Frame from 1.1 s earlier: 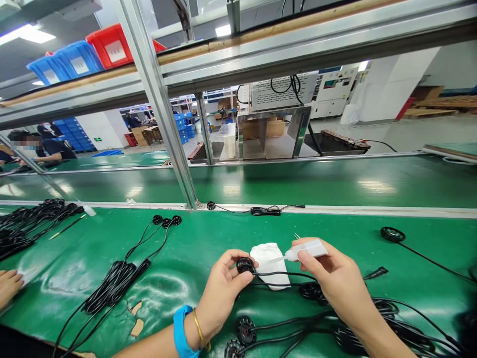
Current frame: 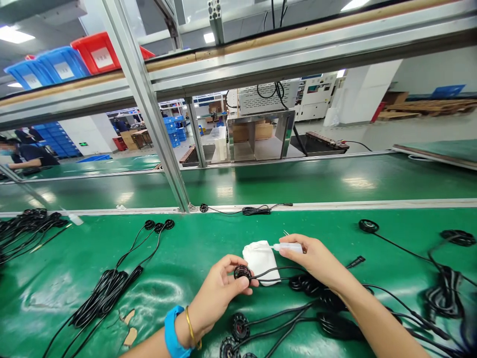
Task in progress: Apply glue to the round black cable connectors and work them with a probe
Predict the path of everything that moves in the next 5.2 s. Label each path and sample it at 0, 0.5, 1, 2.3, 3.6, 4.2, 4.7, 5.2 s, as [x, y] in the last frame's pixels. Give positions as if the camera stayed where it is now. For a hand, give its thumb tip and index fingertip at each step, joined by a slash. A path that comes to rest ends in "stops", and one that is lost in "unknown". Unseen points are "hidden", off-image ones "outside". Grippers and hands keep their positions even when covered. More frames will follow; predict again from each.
thin metal probe: hidden hidden [300, 248] [300, 248] [319, 237] [275, 294] [265, 311] [287, 273]
left hand: [253, 277]/[250, 268] [254, 277]/[250, 269] [254, 279]/[250, 266] [240, 291]/[249, 272] [246, 282]/[245, 266] [246, 283]/[247, 264] [245, 288]/[246, 266] [246, 272]/[242, 261]
right hand: [280, 249]/[280, 245] [280, 246]/[279, 244] [258, 278]/[253, 280] [256, 283]/[259, 290] [303, 233]/[303, 236] [260, 288]/[253, 286] [253, 293]/[242, 290] [272, 271]/[264, 274]

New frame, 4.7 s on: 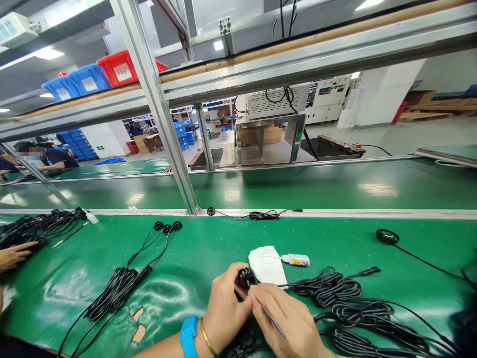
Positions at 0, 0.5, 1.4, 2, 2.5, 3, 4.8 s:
thin metal probe: [271, 317] [292, 281] [278, 290] [270, 278] hidden hidden [329, 247]
small bunch of black cables: [116, 291] [116, 291] [116, 291] [116, 291] [116, 291] [116, 291] [186, 300]
left hand: [251, 293]/[253, 271] [253, 278]/[248, 265] [257, 284]/[254, 268] [255, 283]/[251, 266] [260, 293]/[257, 271] [142, 285]/[162, 265] unknown
right hand: [259, 299]/[248, 294] [279, 277]/[271, 280] [269, 286]/[262, 288] [268, 282]/[259, 286] unknown

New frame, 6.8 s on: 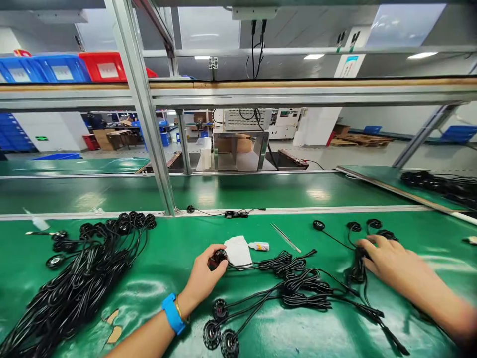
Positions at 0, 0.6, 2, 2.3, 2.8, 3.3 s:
round black connector with cable: [218, 259] [217, 258] [220, 277] [211, 268] stops
small bunch of black cables: [361, 264] [345, 256] stops
left hand: [226, 260]/[227, 250] [226, 258]/[223, 250] [223, 256]/[228, 253] [219, 249]/[222, 254] [219, 251]/[222, 261] [218, 251]/[220, 262]
right hand: [359, 248]/[355, 247] [233, 265]/[233, 266] [234, 278]/[233, 282] [233, 283]/[232, 286] [233, 302]/[230, 286] [289, 295]/[278, 252]

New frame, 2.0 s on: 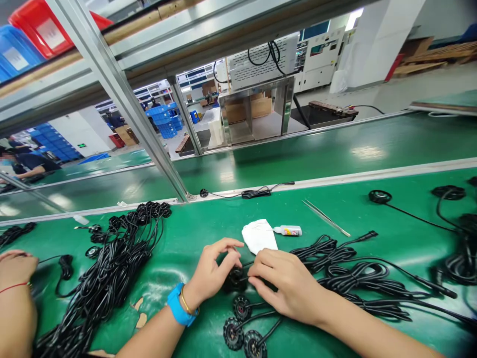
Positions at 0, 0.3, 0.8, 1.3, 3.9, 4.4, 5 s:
round black connector with cable: [236, 275] [226, 263] [228, 264] [225, 264] hidden hidden hidden
single coiled black cable: [255, 193] [255, 193] [255, 193] [255, 193] [255, 193] [255, 193] [233, 207]
left hand: [238, 252]/[245, 246] [233, 242]/[239, 245] [234, 244]/[240, 253] [233, 243]/[237, 254] [268, 309]/[279, 298] [270, 298]/[279, 288] [189, 226]/[194, 215]
right hand: [255, 277]/[255, 281] [254, 282]/[254, 285] [256, 303]/[251, 284] [335, 298]/[314, 240] unknown

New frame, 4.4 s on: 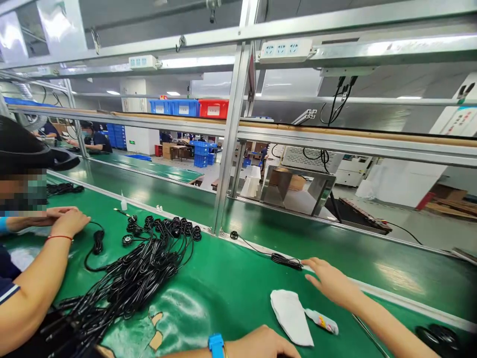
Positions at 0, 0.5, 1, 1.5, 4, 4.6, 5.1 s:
single coiled black cable: [286, 262] [268, 263] [224, 298] [227, 269] hidden hidden hidden
large pile of black cables: [134, 273] [134, 273] [134, 273] [134, 273] [174, 284] [178, 276] [199, 283]
left hand: outside [229, 259]/[237, 251] [232, 252]/[236, 245] [216, 228]/[216, 224] [166, 292]/[176, 303] [141, 275]/[127, 240] [152, 296]/[155, 255]
right hand: [313, 276]/[304, 267] [271, 272]/[264, 269] [223, 314]/[223, 298] [219, 276]/[219, 269] [174, 331]/[198, 261] [200, 311]/[207, 281] [246, 297]/[234, 272]

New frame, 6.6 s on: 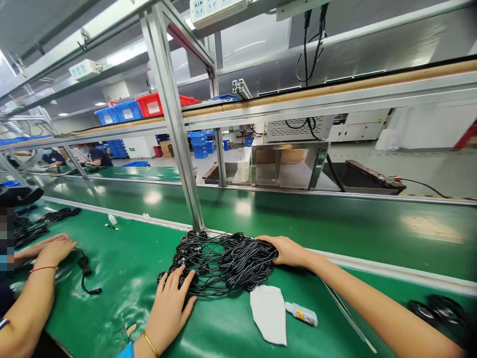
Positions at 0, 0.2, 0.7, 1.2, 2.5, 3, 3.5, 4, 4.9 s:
small white glue bottle: [302, 314] [302, 314] [302, 314] [296, 312] hidden [315, 356] [315, 356] [315, 356] [309, 352]
large pile of black cables: [227, 264] [229, 263] [234, 259] [239, 263] [233, 269] [250, 274] [266, 275] stops
folded white cloth: [269, 313] [269, 313] [269, 313] [268, 312] [264, 349] [264, 349] [264, 349] [264, 349] [272, 356]
left hand: [189, 294]/[194, 273] [201, 296]/[203, 266] [236, 280]/[237, 252] [247, 252]/[243, 229] [228, 245]/[227, 239] [240, 252]/[240, 245] [256, 249]/[256, 240] [231, 235]/[231, 227] [260, 326]/[253, 328]
right hand: [275, 261]/[255, 240] [266, 257]/[258, 241] [271, 256]/[267, 242] [284, 318]/[277, 288] [279, 274]/[266, 248] [300, 284]/[287, 259] [321, 291]/[309, 263] [338, 305]/[330, 278] [304, 354]/[295, 336]

